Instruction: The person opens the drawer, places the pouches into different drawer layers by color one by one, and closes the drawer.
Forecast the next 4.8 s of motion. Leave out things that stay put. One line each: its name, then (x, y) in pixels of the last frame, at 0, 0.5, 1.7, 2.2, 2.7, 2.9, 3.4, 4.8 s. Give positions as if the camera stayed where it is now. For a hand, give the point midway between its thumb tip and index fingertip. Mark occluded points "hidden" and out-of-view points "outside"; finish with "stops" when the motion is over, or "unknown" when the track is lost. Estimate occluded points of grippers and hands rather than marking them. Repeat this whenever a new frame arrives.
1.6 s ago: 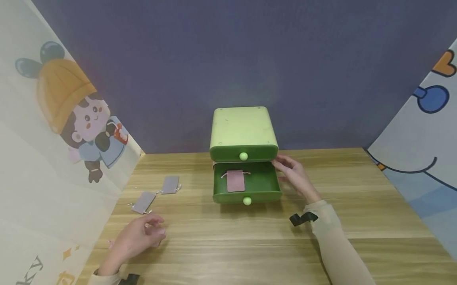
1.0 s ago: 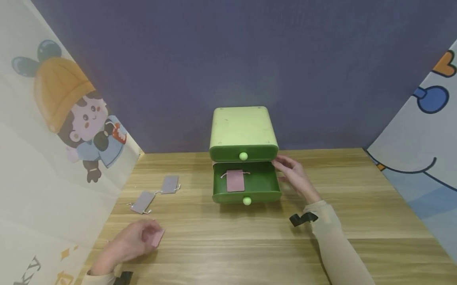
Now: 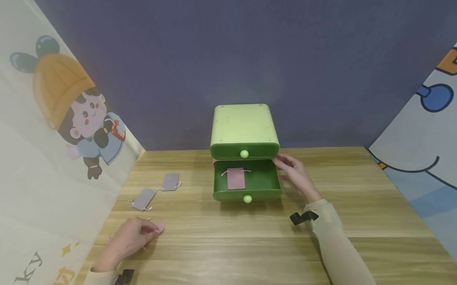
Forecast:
small pink drawstring pouch: (157, 227) (154, 220) (161, 213) (162, 208) (166, 203) (166, 201) (170, 196) (183, 188)
left hand: (161, 235) (161, 221) (159, 212) (158, 209) (158, 207) (159, 206) (163, 201) (178, 195)

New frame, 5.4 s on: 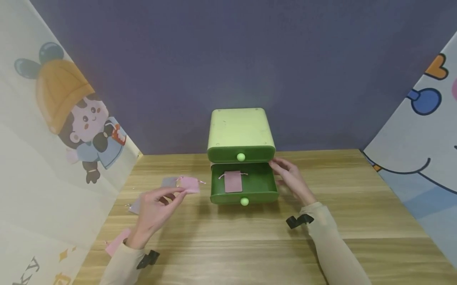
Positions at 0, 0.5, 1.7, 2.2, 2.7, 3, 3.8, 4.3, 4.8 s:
small pink drawstring pouch: (190, 184) (204, 183) (226, 176) (230, 173) (233, 171) (235, 171) (235, 171) stops
left hand: (185, 194) (198, 193) (220, 183) (226, 177) (229, 174) (231, 173) (231, 172) (225, 172) (218, 176)

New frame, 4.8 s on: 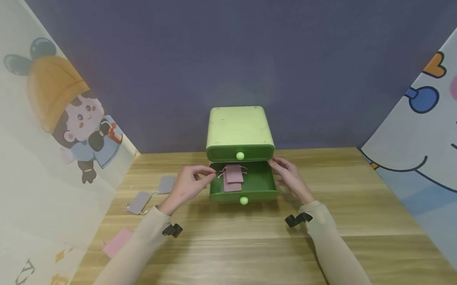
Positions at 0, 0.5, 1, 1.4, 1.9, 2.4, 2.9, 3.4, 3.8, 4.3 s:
left hand: (217, 175) (204, 184) (177, 196) (161, 205) (148, 215) (140, 221) (134, 227) (126, 232) (122, 236) (120, 240)

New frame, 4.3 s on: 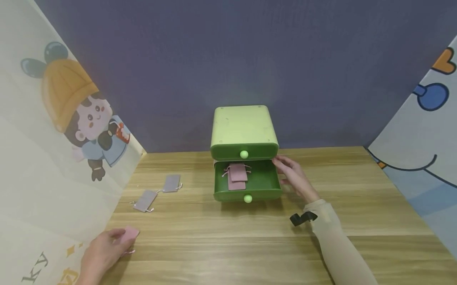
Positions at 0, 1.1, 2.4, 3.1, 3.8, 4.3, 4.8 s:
larger pink drawstring pouch: (127, 236) (131, 236) (141, 226) (149, 219) (160, 215) (166, 209) (171, 205)
left hand: (128, 236) (133, 230) (143, 220) (153, 214) (164, 210) (169, 202) (173, 200)

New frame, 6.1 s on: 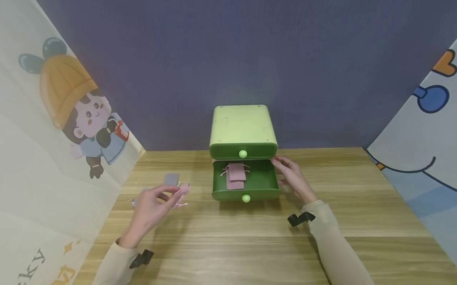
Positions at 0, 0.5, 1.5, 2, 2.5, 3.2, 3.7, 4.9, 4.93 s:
larger pink drawstring pouch: (181, 194) (187, 191) (203, 184) (209, 177) (216, 173) (227, 170) (237, 172) (246, 171) (246, 171)
left hand: (183, 194) (188, 192) (200, 186) (205, 179) (211, 174) (223, 171) (232, 172) (243, 171) (244, 171)

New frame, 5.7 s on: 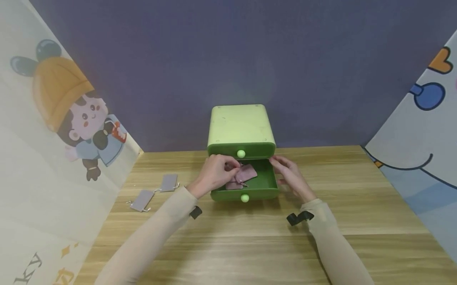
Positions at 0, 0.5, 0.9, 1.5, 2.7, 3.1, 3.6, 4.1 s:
left hand: (241, 171) (242, 175) (241, 190) (246, 206) (246, 198) (245, 196) (245, 194) (244, 191)

